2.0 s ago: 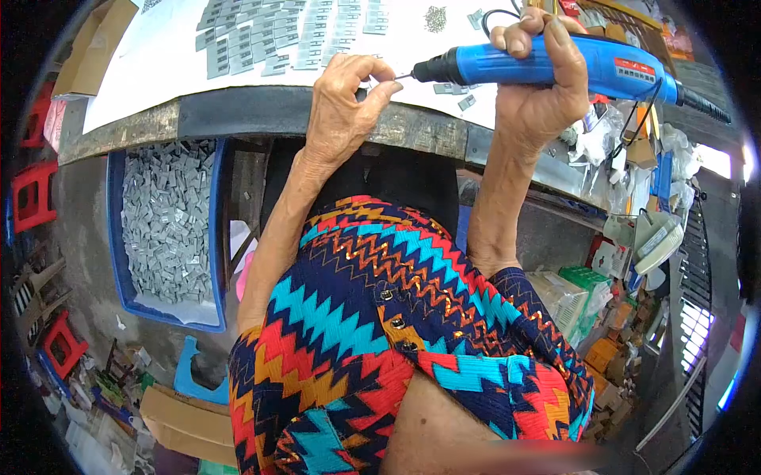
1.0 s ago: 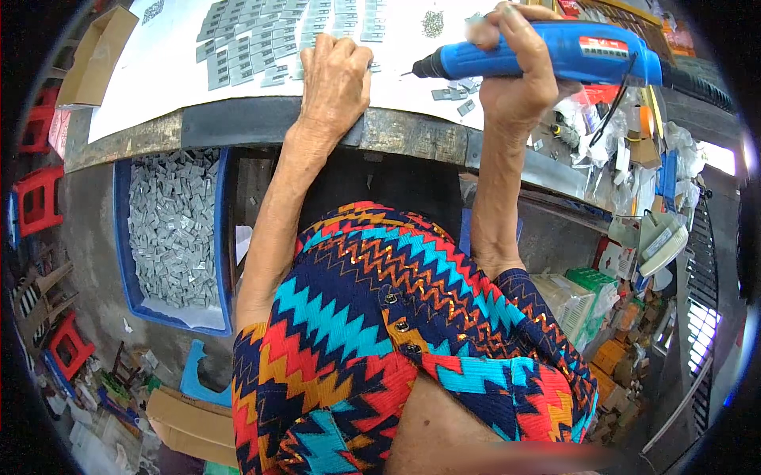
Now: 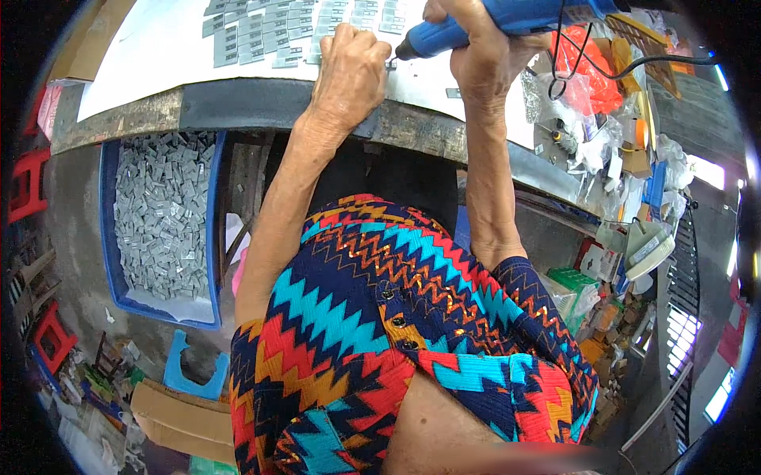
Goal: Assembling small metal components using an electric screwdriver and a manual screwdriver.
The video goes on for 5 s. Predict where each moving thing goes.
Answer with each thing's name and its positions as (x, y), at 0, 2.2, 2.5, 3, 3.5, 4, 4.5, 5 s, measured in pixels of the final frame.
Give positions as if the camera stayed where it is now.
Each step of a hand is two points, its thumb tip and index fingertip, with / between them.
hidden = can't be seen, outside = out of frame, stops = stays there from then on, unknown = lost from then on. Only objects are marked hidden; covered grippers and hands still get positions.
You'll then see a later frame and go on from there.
blue electric screwdriver: (509, 14) (497, 16) (497, 14) (582, 58) (613, 134) (593, 93) (560, 67) (568, 76)
left hand: (379, 62)/(384, 56) (380, 64)/(385, 55) (380, 65)/(385, 58) (382, 67)/(384, 57) (415, 57)/(414, 52) (381, 55)/(389, 46) (369, 71)/(378, 60) (400, 78)/(392, 65)
right hand: outside outside outside (533, 19)/(550, 6) (599, 101)/(609, 85) (569, 66)/(574, 42) (517, 34)/(536, 23) (560, 49)/(564, 27)

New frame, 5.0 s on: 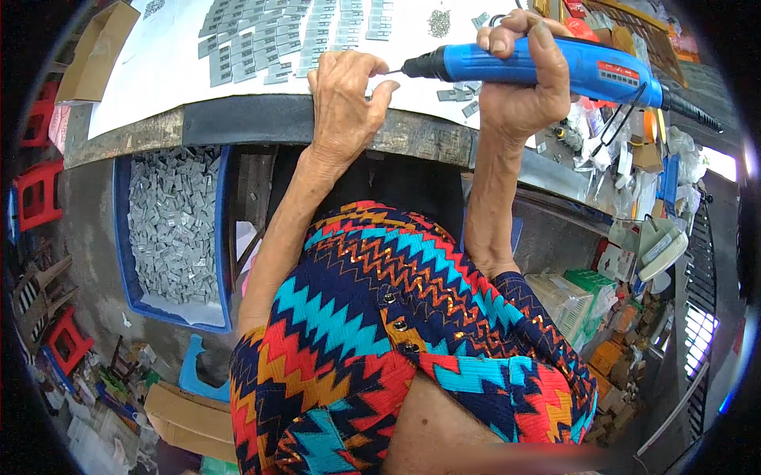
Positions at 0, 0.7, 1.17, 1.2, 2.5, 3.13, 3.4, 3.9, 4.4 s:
left hand: (390, 84)/(382, 72) (389, 83)/(381, 78) (389, 84)/(382, 79) (389, 85)/(382, 80) (333, 81)/(332, 68) (334, 81)/(332, 69) unknown
right hand: (542, 38)/(545, 16) (537, 38)/(537, 15) (528, 34)/(530, 17) (528, 33)/(530, 17) (532, 37)/(526, 16) (526, 47)/(517, 25) (528, 47)/(527, 28) stops

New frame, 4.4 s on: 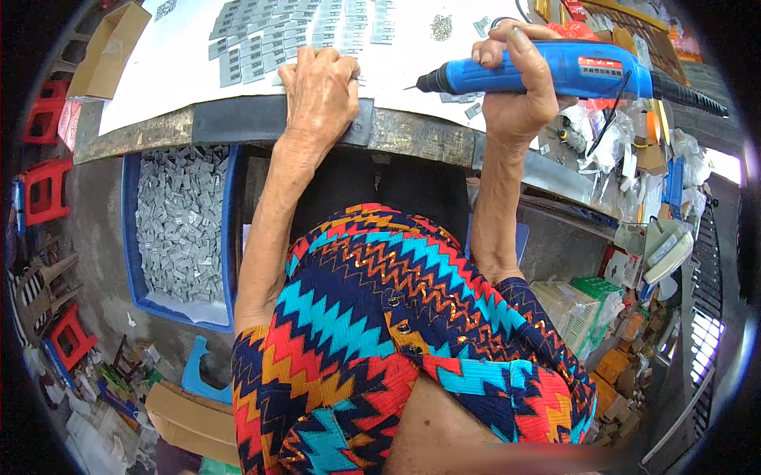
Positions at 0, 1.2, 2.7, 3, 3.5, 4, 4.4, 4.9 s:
blue electric screwdriver: (554, 69) (462, 9) (434, 8) (430, 8) (454, 14) (484, 38) (611, 82) (592, 69)
small grey metal plate: (360, 81) (372, 81) (371, 79) (372, 79) (370, 78) (377, 79) (384, 80) (455, 78)
left hand: (352, 79)/(352, 73) (362, 79)/(359, 75) (361, 77)/(358, 75) (361, 77)/(360, 73) (366, 81)/(365, 72) (371, 83)/(367, 77) (383, 82)/(379, 80) (443, 84)/(446, 79)
right hand: (520, 47)/(522, 24) outside (358, 13)/outside (354, 17)/(363, 7) (370, 19)/outside (382, 48)/(391, 16) (587, 49)/(611, 23) (564, 40)/(563, 19)

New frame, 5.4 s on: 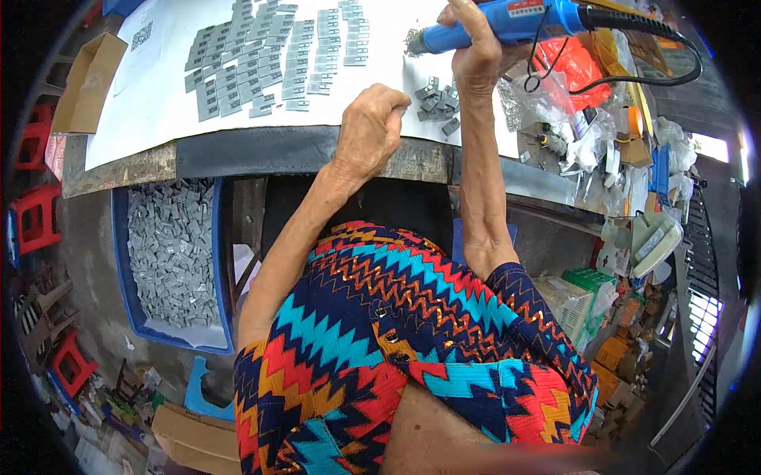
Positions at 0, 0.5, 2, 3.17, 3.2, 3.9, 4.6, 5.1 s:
blue electric screwdriver: (502, 25) (522, 38) (528, 58) (549, 71) (548, 71) (543, 70) (533, 74) (531, 71)
left hand: (397, 108)/(404, 103) (393, 84)/(388, 61) (370, 79)/(367, 75) (368, 74)/(379, 83) (368, 74)/(380, 83) (361, 75)/(376, 84) (319, 90)/(321, 81) (326, 94)/(329, 87)
right hand: (464, 0)/outside (492, 11)/(502, 3) (504, 34)/(512, 16) (552, 50)/(534, 22) (551, 51)/(536, 23) (537, 44)/(538, 15) (513, 53)/(509, 26) (507, 53)/(501, 27)

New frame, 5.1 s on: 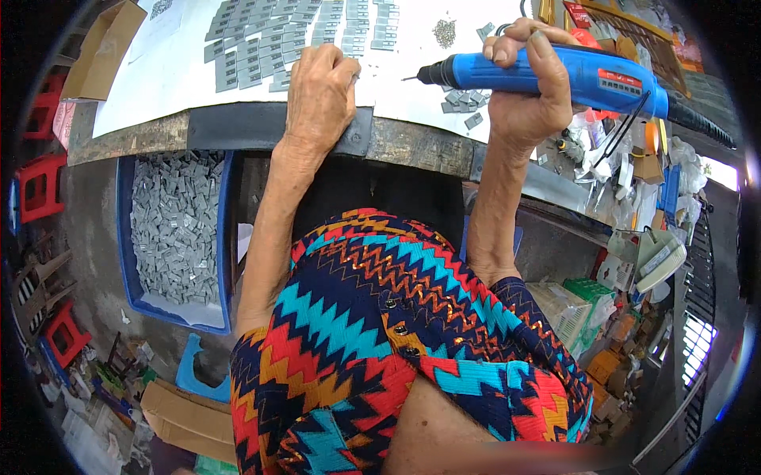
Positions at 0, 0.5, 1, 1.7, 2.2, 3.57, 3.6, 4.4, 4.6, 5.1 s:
blue electric screwdriver: (564, 74) (562, 74) (520, 31) (460, 8) (457, 12) (506, 40) (519, 45) (609, 146) (599, 113) (526, 26)
small grey metal plate: (356, 78) (358, 76) (367, 79) (371, 79) (370, 78) (368, 84) (367, 84) (450, 85) (448, 83) hidden
left hand: (349, 76)/(354, 68) (351, 75)/(354, 64) (358, 79)/(359, 72) (361, 78)/(362, 70) (362, 76)/(361, 68) (366, 86)/(364, 76) (365, 86)/(363, 76) (439, 106)/(436, 97) (441, 117)/(449, 106) (377, 99)/(385, 92)
right hand: (542, 53)/(539, 28) (539, 53)/(536, 27) (469, 0)/outside outside (381, 6)/outside (425, 25)/(447, 1) (437, 27)/(460, 3) (598, 121)/(608, 95) (570, 86)/(578, 58) outside

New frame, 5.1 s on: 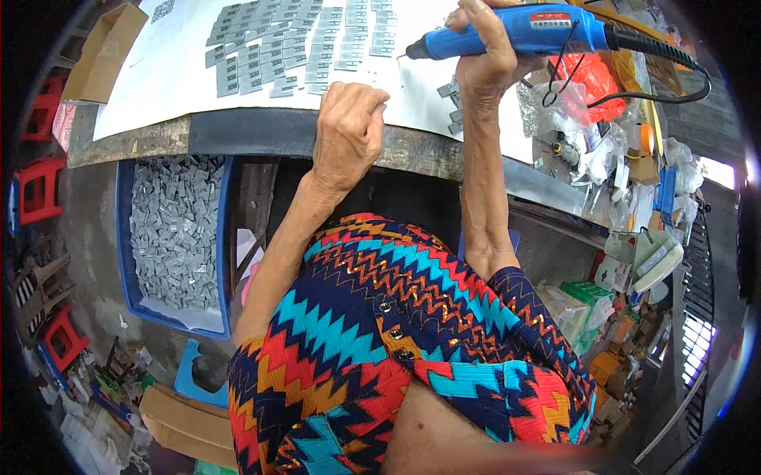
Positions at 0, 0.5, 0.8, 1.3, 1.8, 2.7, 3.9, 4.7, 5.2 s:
blue electric screwdriver: (521, 32) (548, 70) (552, 78) (555, 81) (570, 92) (582, 108) (578, 107) (559, 80) (470, 18)
small grey metal plate: hidden hidden hidden hidden hidden hidden (347, 63) (355, 78) (364, 87)
left hand: (376, 105)/(383, 98) (381, 89)/(374, 74) (383, 88)/(378, 82) (384, 94)/(381, 80) (385, 92)/(387, 85) (381, 90)/(393, 96) (339, 66)/(343, 55) (346, 77)/(348, 70) (352, 89)/(359, 78)
right hand: (480, 3)/outside (524, 40)/(532, 19) (532, 56)/(535, 28) (535, 57)/(536, 30) (568, 73)/(562, 41) (586, 94)/(586, 55) (569, 91)/(570, 53) (529, 61)/(532, 30) outside

